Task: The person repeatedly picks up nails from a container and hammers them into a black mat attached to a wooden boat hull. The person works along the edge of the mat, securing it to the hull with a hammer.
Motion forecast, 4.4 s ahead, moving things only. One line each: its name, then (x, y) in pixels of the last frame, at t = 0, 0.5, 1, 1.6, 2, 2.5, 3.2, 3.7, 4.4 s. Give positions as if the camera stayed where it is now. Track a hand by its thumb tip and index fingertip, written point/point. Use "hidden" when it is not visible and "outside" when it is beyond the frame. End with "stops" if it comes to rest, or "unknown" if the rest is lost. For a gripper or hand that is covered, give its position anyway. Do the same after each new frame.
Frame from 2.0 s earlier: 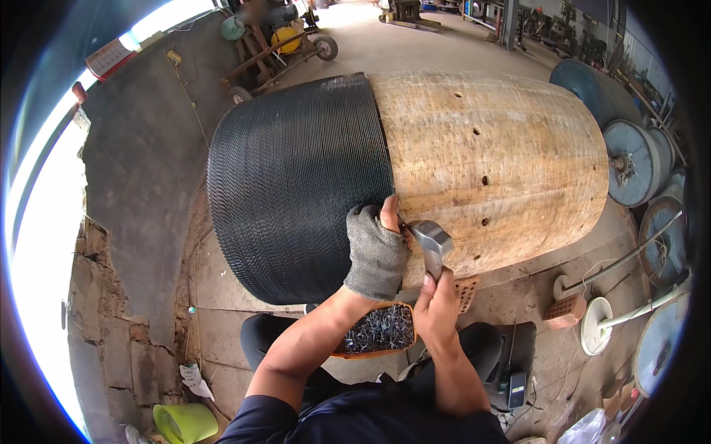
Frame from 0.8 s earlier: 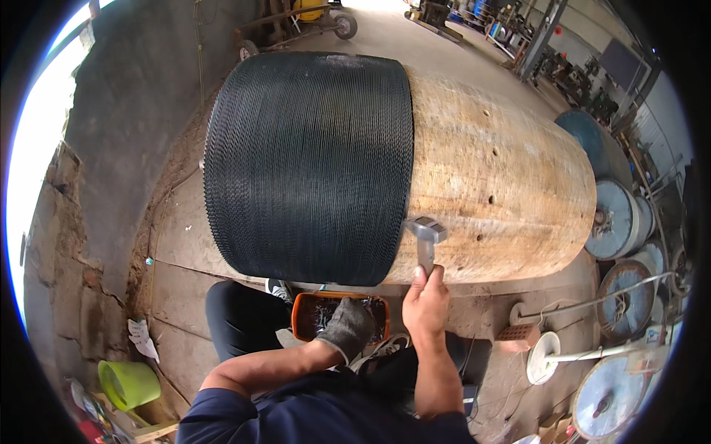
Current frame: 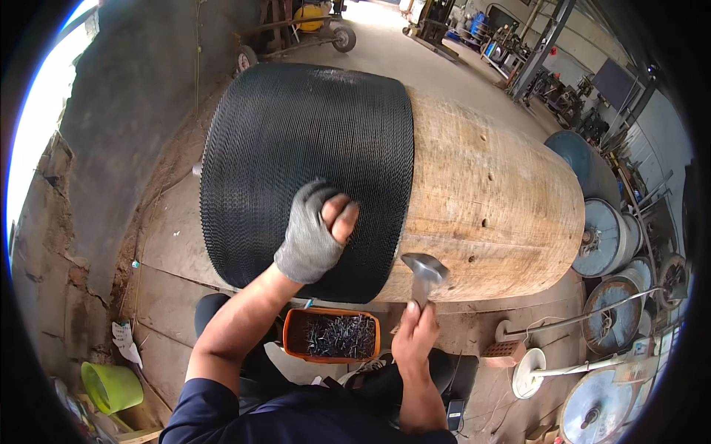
steel hammer: (423, 281) (455, 332) (413, 279) (427, 284) (415, 265) (485, 335) (479, 327) (424, 272) (413, 277)
left hand: (342, 223)/(361, 203) (336, 191)/(357, 171) (382, 258)/(402, 225) (393, 251)/(403, 211) (359, 337)/(361, 322) (361, 335)/(356, 333) (352, 221)/(375, 200) (354, 205)/(370, 188) (379, 246)/(406, 228)
right hand: (417, 300)/(415, 304) (425, 306)/(427, 300) (406, 302)/(409, 303) (413, 301)/(418, 299) (410, 296)/(413, 296) (446, 334)/(435, 322) (434, 326)/(429, 320) (413, 299)/(416, 300) (403, 302)/(410, 301)

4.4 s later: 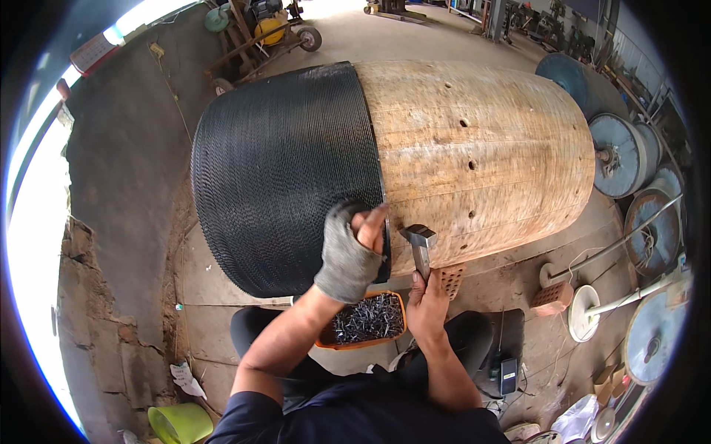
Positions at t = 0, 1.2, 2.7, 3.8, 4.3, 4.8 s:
steel hammer: (420, 249) (425, 245) (459, 265) (424, 246) (422, 246) (415, 233)
left hand: (369, 227)/(382, 202) (385, 319)/(383, 307) (338, 209)/(343, 189) (328, 178)/(341, 154) (381, 229)/(388, 198) (388, 225)/(383, 188)
right hand: (416, 276)/(423, 273) (424, 272)/(427, 272) (438, 280)/(434, 278) (423, 272)/(428, 267) (422, 273)/(425, 272) (419, 266)/(426, 263)

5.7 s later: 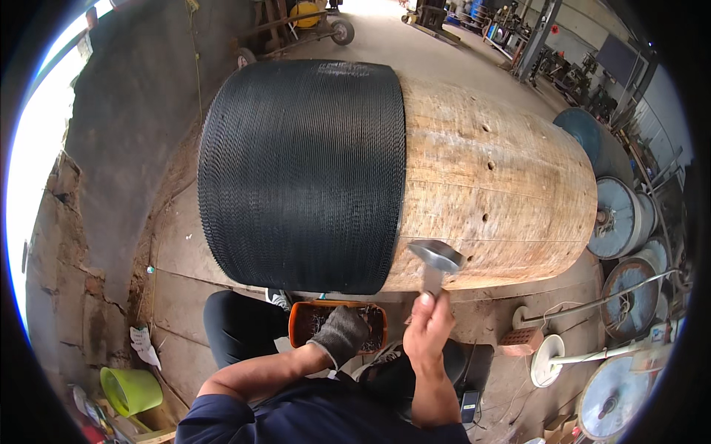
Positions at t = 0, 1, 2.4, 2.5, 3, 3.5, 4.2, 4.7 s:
steel hammer: (434, 268) (432, 275) (418, 250) (427, 259) (441, 262) (461, 282) (423, 246) (449, 273)
left hand: (364, 333)/(359, 330) (344, 203)/(366, 178) (394, 242)/(398, 199) (394, 240)/(398, 198) (367, 343)/(369, 329) (362, 330)/(355, 326) (361, 325)/(350, 322) (353, 259)/(374, 235)
right hand: (430, 295)/(429, 294) (424, 295)/(426, 290) (409, 283)/(418, 284) (413, 283)/(421, 286) (433, 291)/(431, 290) (433, 299)/(434, 292) (423, 282)/(428, 283) (426, 293)/(429, 290)

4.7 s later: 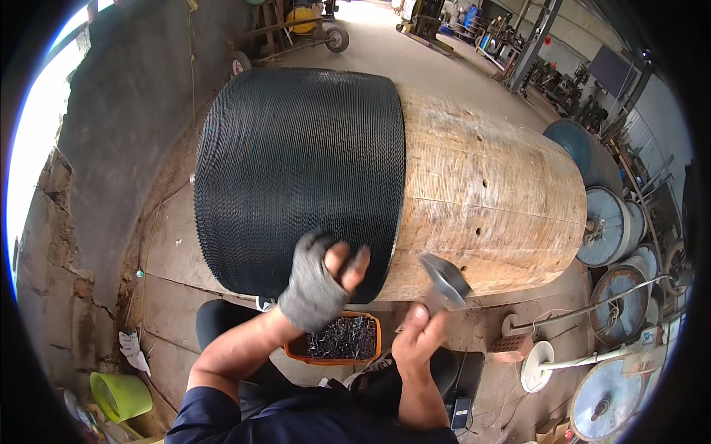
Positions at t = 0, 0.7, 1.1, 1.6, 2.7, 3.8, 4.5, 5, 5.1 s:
steel hammer: (441, 289) (407, 286) (412, 282) (419, 277) (421, 286) (438, 302) (413, 286) (410, 288) (408, 283)
large wooden drum half covered in black mat: (400, 188) (398, 200) (397, 198) (397, 198) (397, 198) (397, 198) (398, 207) stops
left hand: (348, 275)/(370, 253) (340, 215)/(358, 201) (376, 259)/(395, 237) (389, 261)/(396, 224) (358, 348)/(352, 341) (347, 229)/(364, 211) (345, 212)/(366, 195) (373, 268)/(390, 241) (376, 267)/(390, 235)
right hand: (419, 308)/(422, 304) (401, 306)/(412, 303) (401, 310)/(410, 304) (408, 304)/(414, 300) (413, 314)/(413, 308) (413, 317)/(414, 315) (400, 310)/(412, 303) (401, 312)/(406, 309) (401, 310)/(406, 306)

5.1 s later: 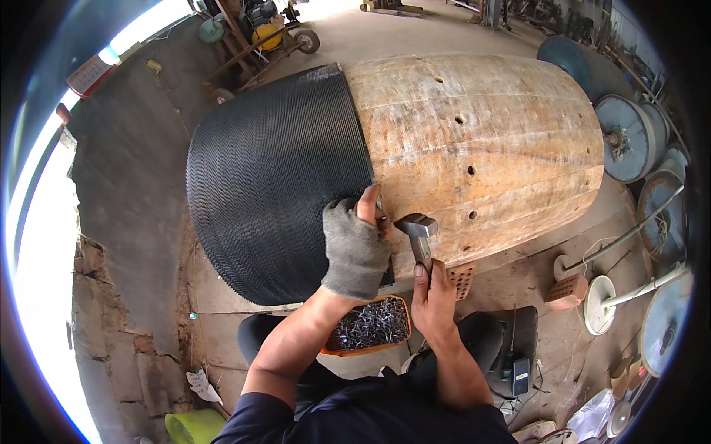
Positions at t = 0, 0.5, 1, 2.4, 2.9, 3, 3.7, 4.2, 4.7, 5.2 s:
steel hammer: (419, 238) (416, 226) (482, 265) (501, 281) (419, 220) (432, 232) (425, 235) (423, 240) (414, 223) (414, 224)
left hand: (375, 229)/(373, 189) (384, 224)/(370, 181) (391, 337)/(389, 325) (321, 192)/(321, 171) (318, 188)/(319, 163) (318, 186)/(318, 163) (306, 171)/(308, 148) (369, 221)/(373, 185) (384, 219)/(370, 176) (393, 297)/(391, 277)
right hand: (419, 268)/(424, 264) (420, 264)/(428, 258) (440, 273)/(439, 272) (448, 280)/(442, 275) (423, 254)/(430, 256) (426, 260)/(429, 261) (418, 264)/(428, 259) (420, 271)/(429, 264) (415, 260)/(424, 253) (424, 261)/(429, 254)

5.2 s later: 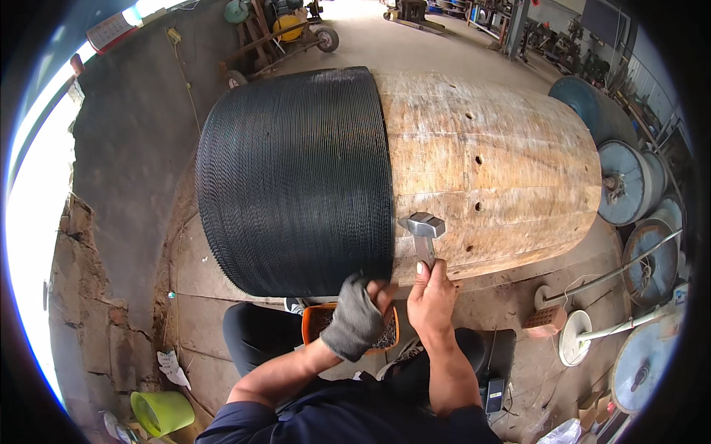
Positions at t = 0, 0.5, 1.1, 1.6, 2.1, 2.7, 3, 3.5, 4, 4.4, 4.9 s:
steel hammer: (423, 238) (493, 290) (425, 233) (471, 266) (428, 228) (429, 250) (427, 250) (431, 243) (444, 249) (481, 278) (429, 236)
left hand: (390, 305)/(392, 285) (385, 333)/(380, 330) (395, 338)/(392, 328) (335, 216)/(341, 197) (330, 193)/(338, 172) (383, 224)/(397, 198) (387, 228)/(396, 192) (396, 225)/(395, 185) (394, 259)/(384, 210) (389, 337)/(385, 329) (390, 338)/(389, 332)
right hand: (427, 275)/(432, 268) (454, 302)/(446, 285) (424, 268)/(427, 276) (440, 286)/(440, 283) (432, 266)/(439, 266) (420, 278)/(427, 277) (420, 278)/(427, 277) (422, 272)/(431, 267) (431, 275)/(436, 268) (438, 278)/(438, 278) (424, 268)/(427, 275)

